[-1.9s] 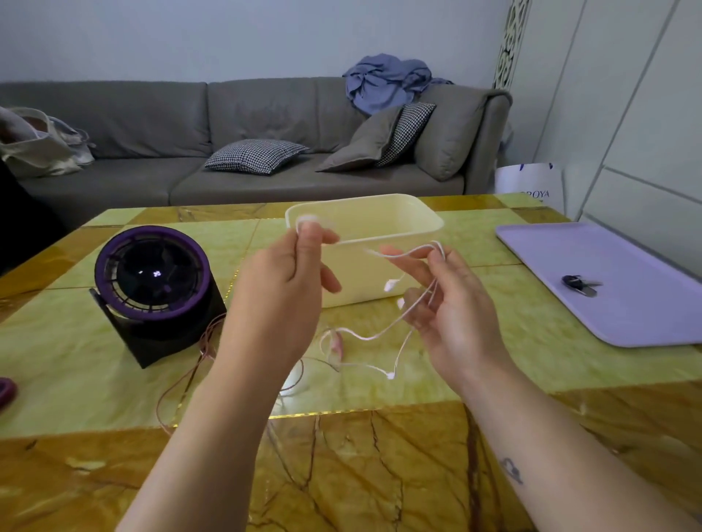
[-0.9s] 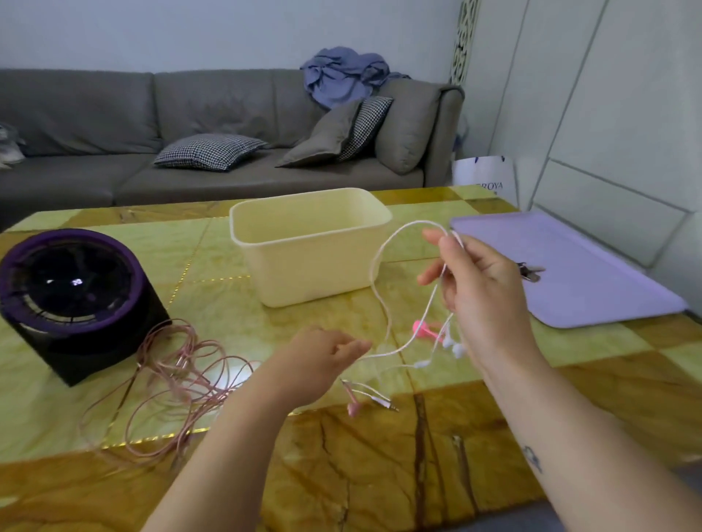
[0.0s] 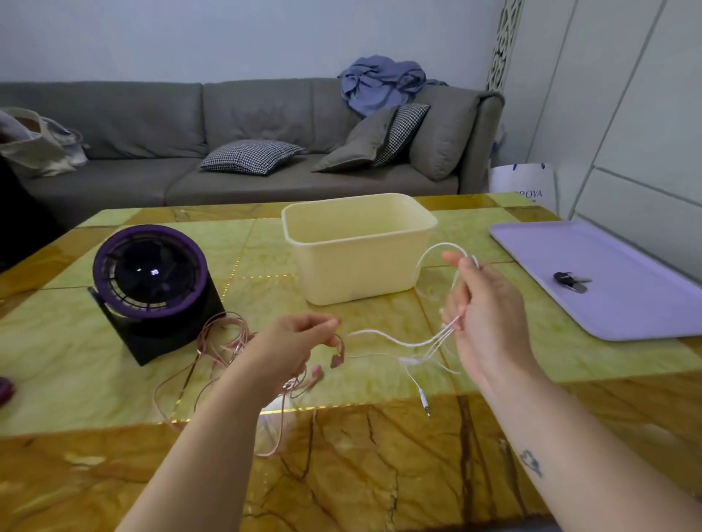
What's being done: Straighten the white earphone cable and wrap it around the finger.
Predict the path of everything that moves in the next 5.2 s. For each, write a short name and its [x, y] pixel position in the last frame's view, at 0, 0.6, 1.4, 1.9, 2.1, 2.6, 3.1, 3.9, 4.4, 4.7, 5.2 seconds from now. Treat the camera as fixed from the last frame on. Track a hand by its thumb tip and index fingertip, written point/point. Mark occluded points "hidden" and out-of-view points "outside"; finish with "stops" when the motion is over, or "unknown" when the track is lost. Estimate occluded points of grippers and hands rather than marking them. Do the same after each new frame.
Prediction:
white wired earphones: [433, 332] [431, 345] [424, 339] [411, 349] [403, 332] [375, 345] [368, 328] [371, 323] [301, 304] [312, 332] [362, 330]
pink wired earphones: [233, 362] [220, 373] [237, 365] stops
left hand: [334, 322]/[343, 323] [278, 324]/[294, 317] [427, 313]/[432, 288] [412, 341]/[420, 338] [375, 283]/[400, 306] [335, 269]/[381, 282] [322, 275]/[355, 268] [356, 300]/[367, 329] [269, 250]/[281, 231] [283, 276]/[306, 269] [353, 293]/[374, 295]
right hand: [462, 259]/[440, 258] [433, 256]/[414, 282] [418, 263]/[400, 275] [407, 282]/[396, 299] [414, 273]/[406, 291] [396, 330]/[386, 353] [378, 309]/[380, 337] [433, 281]/[433, 292] [364, 349]/[362, 369] [352, 354]/[353, 371] [387, 305]/[382, 327]

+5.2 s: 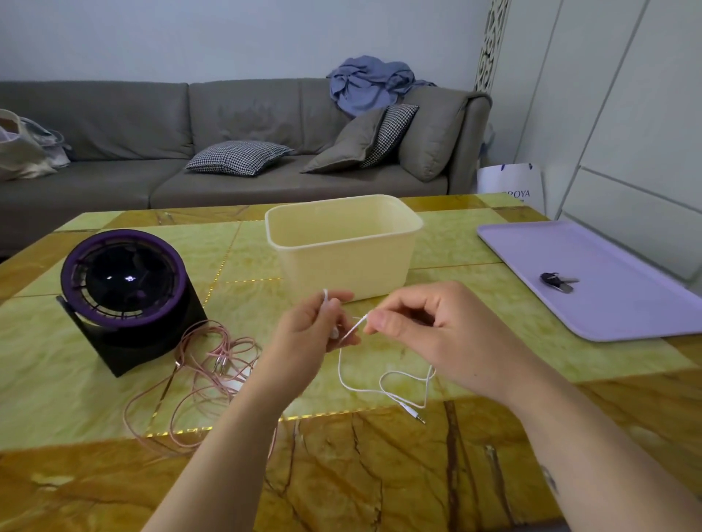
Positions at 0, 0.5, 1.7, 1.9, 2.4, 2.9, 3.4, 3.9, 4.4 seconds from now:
white wired earphones: [343, 338] [390, 352] [375, 352] [334, 307] [355, 363] [316, 316] [339, 319] [361, 367] [322, 315]
left hand: [335, 298]/[357, 300] [395, 312]/[432, 342] [383, 310]/[415, 332] [321, 271]/[353, 260] [369, 315]/[393, 360] [306, 280]/[341, 280] [336, 283]/[372, 283] [371, 325]/[399, 362] [313, 286]/[346, 283]
right hand: [366, 313]/[362, 335] [417, 260]/[411, 289] [382, 281]/[386, 316] [351, 324]/[343, 346] [371, 292]/[377, 323] [330, 352]/[333, 370] [357, 316]/[353, 338] [370, 301]/[376, 330] [333, 361]/[338, 377]

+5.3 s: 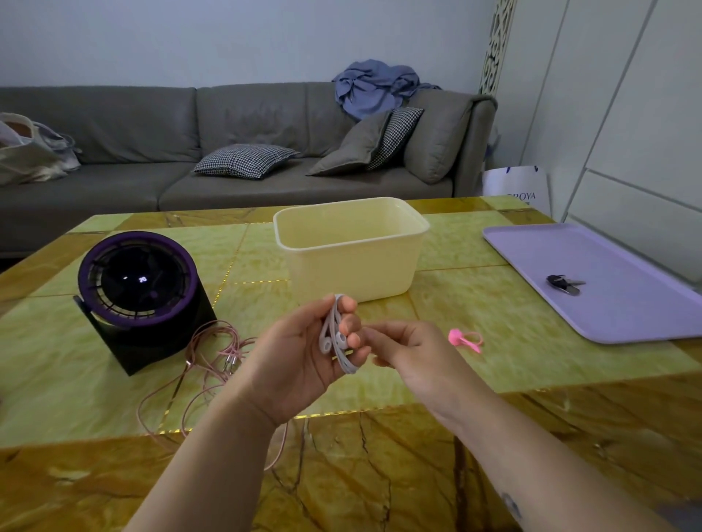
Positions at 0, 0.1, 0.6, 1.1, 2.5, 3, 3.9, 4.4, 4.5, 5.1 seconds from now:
white wired earphones: [338, 336] [338, 337] [353, 336] [359, 326] [357, 339] [363, 338] [376, 337] [384, 334] [384, 326] [396, 332]
left hand: [338, 293]/[356, 308] [339, 297]/[356, 314] [345, 297]/[362, 321] [362, 321]/[370, 311] [347, 309]/[369, 298] [356, 312]/[369, 336] [369, 352]/[380, 355] [386, 339]/[416, 316] [382, 334]/[402, 302] [397, 339]/[379, 354]
right hand: [355, 328]/[339, 330] [355, 328]/[341, 334] [368, 327]/[369, 339] [373, 318]/[371, 332] [360, 337]/[360, 348] [358, 340]/[355, 358] [365, 338]/[373, 353] [384, 330]/[385, 331] [391, 321]/[387, 320] [397, 316]/[397, 319]

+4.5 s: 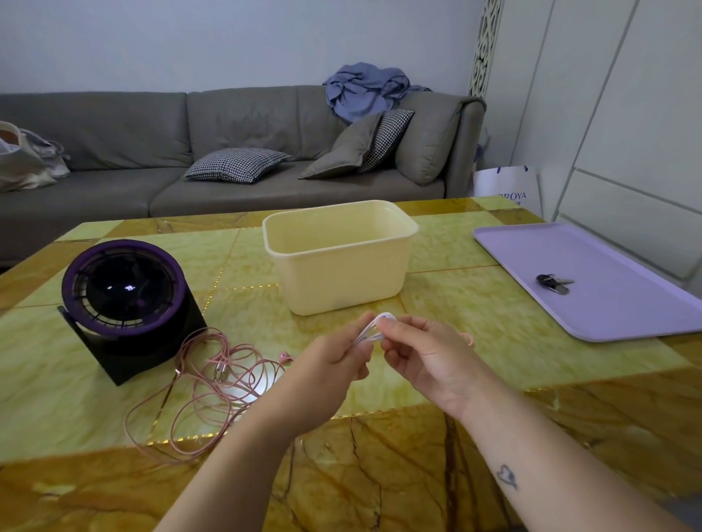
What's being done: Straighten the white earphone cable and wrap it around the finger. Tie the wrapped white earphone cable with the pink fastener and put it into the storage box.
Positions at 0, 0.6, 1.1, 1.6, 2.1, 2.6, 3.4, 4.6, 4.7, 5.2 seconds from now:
white wired earphones: [372, 330] [384, 337] [364, 330] [364, 315] [368, 318] [377, 318] [366, 317] [362, 330] [361, 328] [342, 326]
pink cable fastener: hidden hidden [444, 339] [393, 338] [389, 337] [402, 334] [388, 345] [389, 353] [390, 345] [382, 351]
pink cable fastener: hidden hidden [445, 342] [394, 342] [391, 340] [402, 330] [421, 310] hidden hidden hidden
left hand: [370, 338]/[390, 306] [385, 343]/[367, 358] [361, 335]/[368, 353] [366, 321]/[381, 331] [374, 319]/[390, 338] [377, 325]/[402, 338] [366, 317]/[391, 333] [362, 325]/[387, 342] [361, 323]/[385, 338] [344, 314]/[356, 317]
right hand: [378, 326]/[374, 325] [385, 320]/[385, 323] [445, 335]/[434, 318] [385, 334]/[387, 326] [373, 331]/[387, 326] [384, 332]/[393, 324] [412, 312]/[413, 307] [375, 332]/[372, 333] [384, 328]/[377, 331] [373, 323]/[372, 336]

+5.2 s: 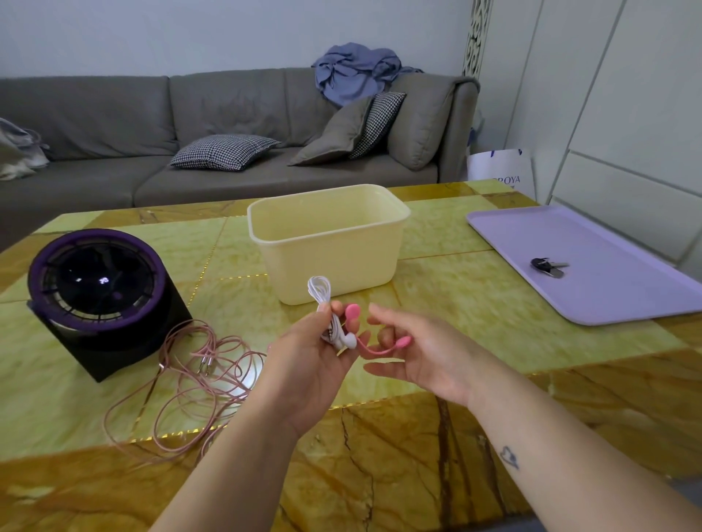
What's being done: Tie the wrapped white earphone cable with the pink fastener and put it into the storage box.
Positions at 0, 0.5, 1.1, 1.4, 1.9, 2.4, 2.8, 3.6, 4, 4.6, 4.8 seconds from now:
white wired earphones: [330, 315] [343, 320] [354, 349] [347, 336] [368, 317] [407, 324] [394, 356] [355, 356] [341, 322] [371, 339] [360, 342]
pink cable fastener: [370, 340] [358, 336] [345, 330] [352, 327] [364, 320] [385, 317] [391, 337] [361, 333] [347, 319] [368, 327] [362, 335]
left hand: [331, 303]/[344, 305] [344, 319]/[367, 336] [354, 342]/[369, 358] [347, 327]/[357, 347] [364, 303]/[374, 324] [395, 331]/[387, 344] [381, 337]/[374, 365] [360, 328]/[370, 332] [335, 301]/[351, 308] [378, 328]/[374, 324] [371, 329]/[385, 326]
right hand: [362, 311]/[361, 325] [391, 287]/[389, 285] [357, 338]/[342, 334] [355, 340]/[340, 333] [385, 350]/[374, 333] [389, 365]/[381, 356] [386, 333]/[379, 327] [357, 336]/[352, 336] [364, 338]/[362, 320] [379, 339]/[374, 321] [372, 341]/[365, 325]

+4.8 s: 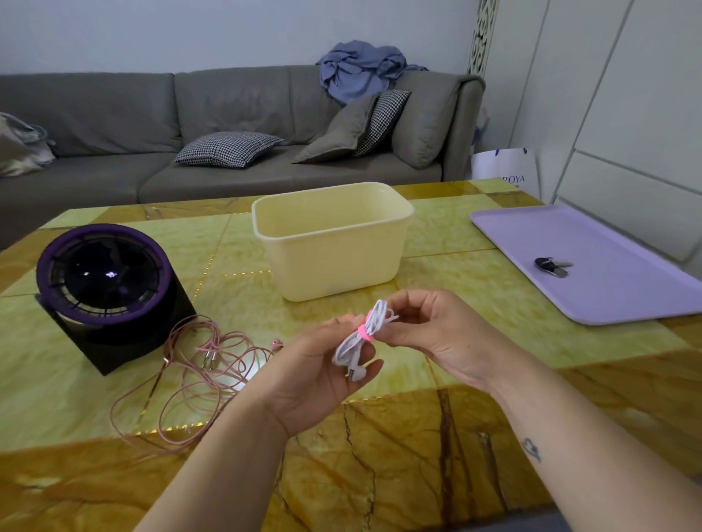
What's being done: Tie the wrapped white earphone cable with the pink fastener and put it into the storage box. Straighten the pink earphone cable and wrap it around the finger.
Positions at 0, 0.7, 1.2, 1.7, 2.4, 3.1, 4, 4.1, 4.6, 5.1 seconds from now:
white wired earphones: [363, 338] [363, 323] [357, 323] [347, 275] hidden hidden hidden hidden hidden hidden
pink wired earphones: [202, 376] [202, 376] [202, 376] [202, 376] [176, 386] [251, 388] [313, 299] [303, 299] [263, 350] [243, 367]
pink cable fastener: [365, 331] [371, 314] [374, 314] [353, 269] hidden hidden hidden hidden hidden hidden
left hand: [375, 325]/[388, 323] [365, 324]/[383, 303] [362, 314]/[372, 304] [318, 305]/[318, 276] [260, 384]/[268, 341] [298, 341]/[298, 346] [196, 290]/[204, 293] [183, 284]/[192, 285] [206, 256]/[206, 268] [213, 256]/[223, 272]
right hand: [375, 337]/[368, 322] [371, 316]/[375, 308] [364, 318]/[360, 308] [356, 280]/[355, 275] [309, 232]/[307, 231] [317, 331]/[315, 360] [473, 251]/[454, 259] [426, 266]/[418, 282] [340, 322]/[336, 322] [287, 288]/[266, 276]

